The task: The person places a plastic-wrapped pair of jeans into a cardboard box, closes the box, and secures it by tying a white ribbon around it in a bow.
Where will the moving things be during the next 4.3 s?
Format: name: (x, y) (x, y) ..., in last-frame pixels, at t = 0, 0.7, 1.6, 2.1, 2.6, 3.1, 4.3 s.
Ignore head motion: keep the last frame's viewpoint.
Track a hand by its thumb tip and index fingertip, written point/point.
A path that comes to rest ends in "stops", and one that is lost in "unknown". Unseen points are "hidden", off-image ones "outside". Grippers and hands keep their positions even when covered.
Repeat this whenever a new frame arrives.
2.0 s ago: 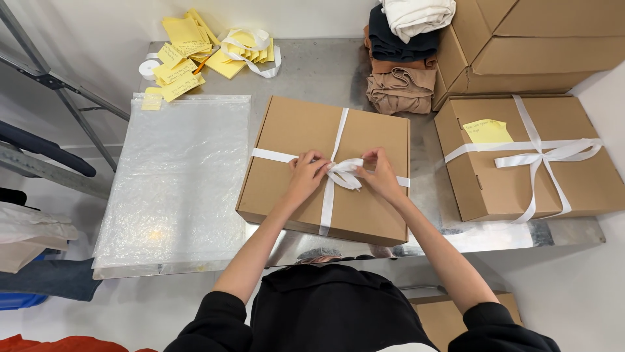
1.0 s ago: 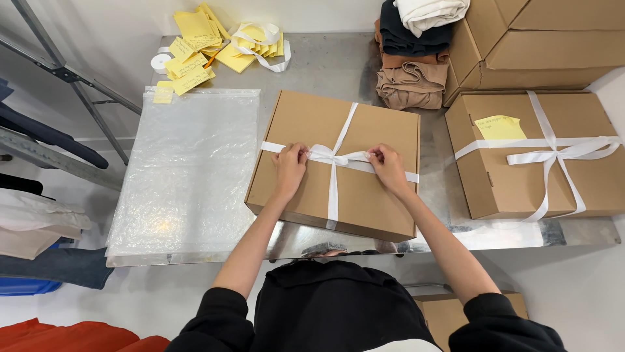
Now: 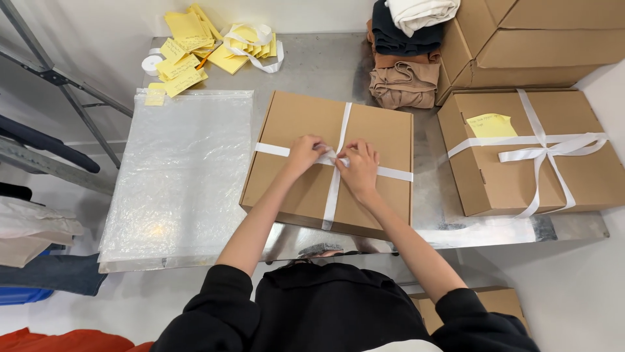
left hand: (329, 150)/(328, 148) (305, 136)/(308, 136) (321, 153)/(319, 150) (317, 156)/(316, 156) (317, 156)/(317, 155) (314, 155)/(315, 157) (310, 152)/(312, 157)
right hand: (336, 162)/(341, 159) (336, 163)/(339, 162) (355, 161)/(357, 159) (361, 153)/(364, 145) (353, 169)/(364, 161) (366, 159)/(368, 160) (366, 161)/(366, 151)

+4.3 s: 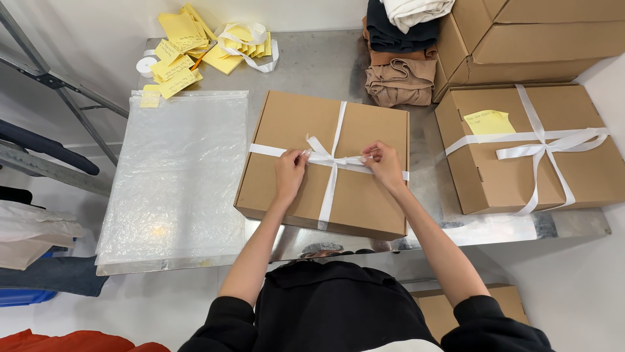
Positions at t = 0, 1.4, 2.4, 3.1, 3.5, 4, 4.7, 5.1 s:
left hand: (306, 153)/(308, 158) (334, 164)/(332, 160) (332, 164)/(334, 162) (333, 165)/(335, 159) (317, 163)/(321, 143) (307, 155)/(308, 153) (310, 155)/(312, 152) (283, 147)/(281, 138)
right hand: (363, 161)/(363, 151) (351, 164)/(353, 161) (345, 165)/(349, 163) (357, 165)/(364, 157) (362, 167)/(360, 147) (363, 155)/(361, 152) (364, 160)/(363, 155) (390, 160)/(397, 146)

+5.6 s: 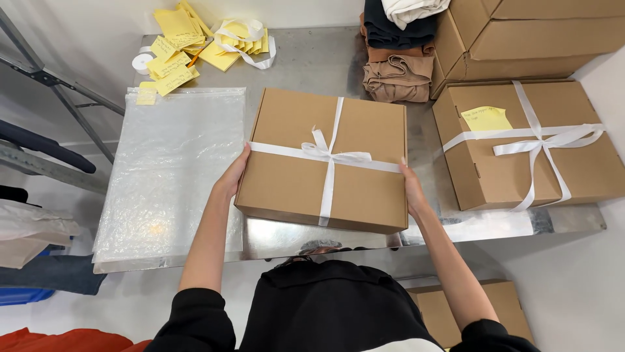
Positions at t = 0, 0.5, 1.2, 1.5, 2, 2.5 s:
white ribbon with bow: (331, 157) (335, 151) (335, 150) (334, 144) (331, 150) (333, 155)
right hand: (396, 156)/(394, 161) (410, 154)/(390, 170) (412, 157)/(411, 155) (414, 174)/(415, 166) (408, 163)/(409, 159) (395, 163)/(398, 163)

